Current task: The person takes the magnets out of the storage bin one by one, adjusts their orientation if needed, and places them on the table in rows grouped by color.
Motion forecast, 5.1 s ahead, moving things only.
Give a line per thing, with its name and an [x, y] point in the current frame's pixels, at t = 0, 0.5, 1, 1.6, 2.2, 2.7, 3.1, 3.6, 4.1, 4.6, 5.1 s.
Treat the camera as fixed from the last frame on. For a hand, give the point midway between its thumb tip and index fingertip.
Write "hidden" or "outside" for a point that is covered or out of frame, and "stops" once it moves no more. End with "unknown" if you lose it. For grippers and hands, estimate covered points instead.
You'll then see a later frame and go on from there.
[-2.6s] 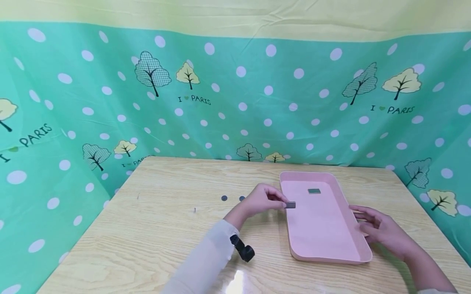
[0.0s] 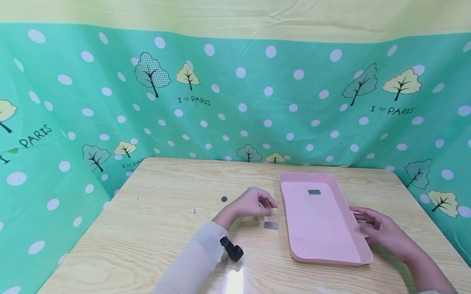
rectangular silver magnet: [314, 192] [314, 192] [314, 192] [314, 192] [316, 192] [314, 192] [315, 196] [318, 204] [317, 204] [318, 209] [318, 214]
left hand: [273, 213] [288, 203] [302, 198] [315, 197] [319, 193] [318, 195] [318, 199] [317, 206] [317, 208] [312, 212] [312, 216]

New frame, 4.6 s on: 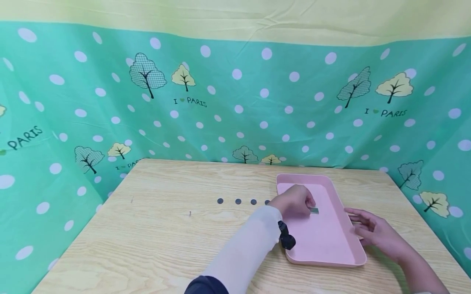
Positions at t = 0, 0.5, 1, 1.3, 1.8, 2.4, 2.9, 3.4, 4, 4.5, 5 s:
rectangular silver magnet: [313, 210] [313, 215] [315, 215] [318, 212] [316, 209] [309, 207] [299, 204] [285, 204] [267, 206] [250, 213] [236, 218]
left hand: [308, 213] [308, 217] [312, 216] [316, 215] [312, 211] [306, 209] [296, 207] [281, 207] [262, 208] [246, 214] [232, 219]

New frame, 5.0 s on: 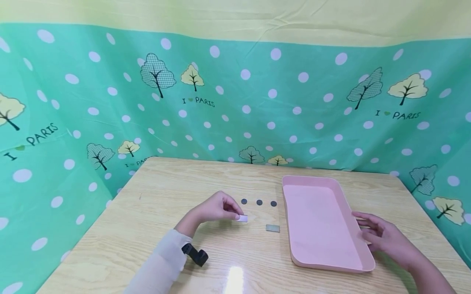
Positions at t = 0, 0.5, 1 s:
rectangular silver magnet: [242, 218] [233, 224] [232, 221]
left hand: [238, 219] [229, 225] [227, 222]

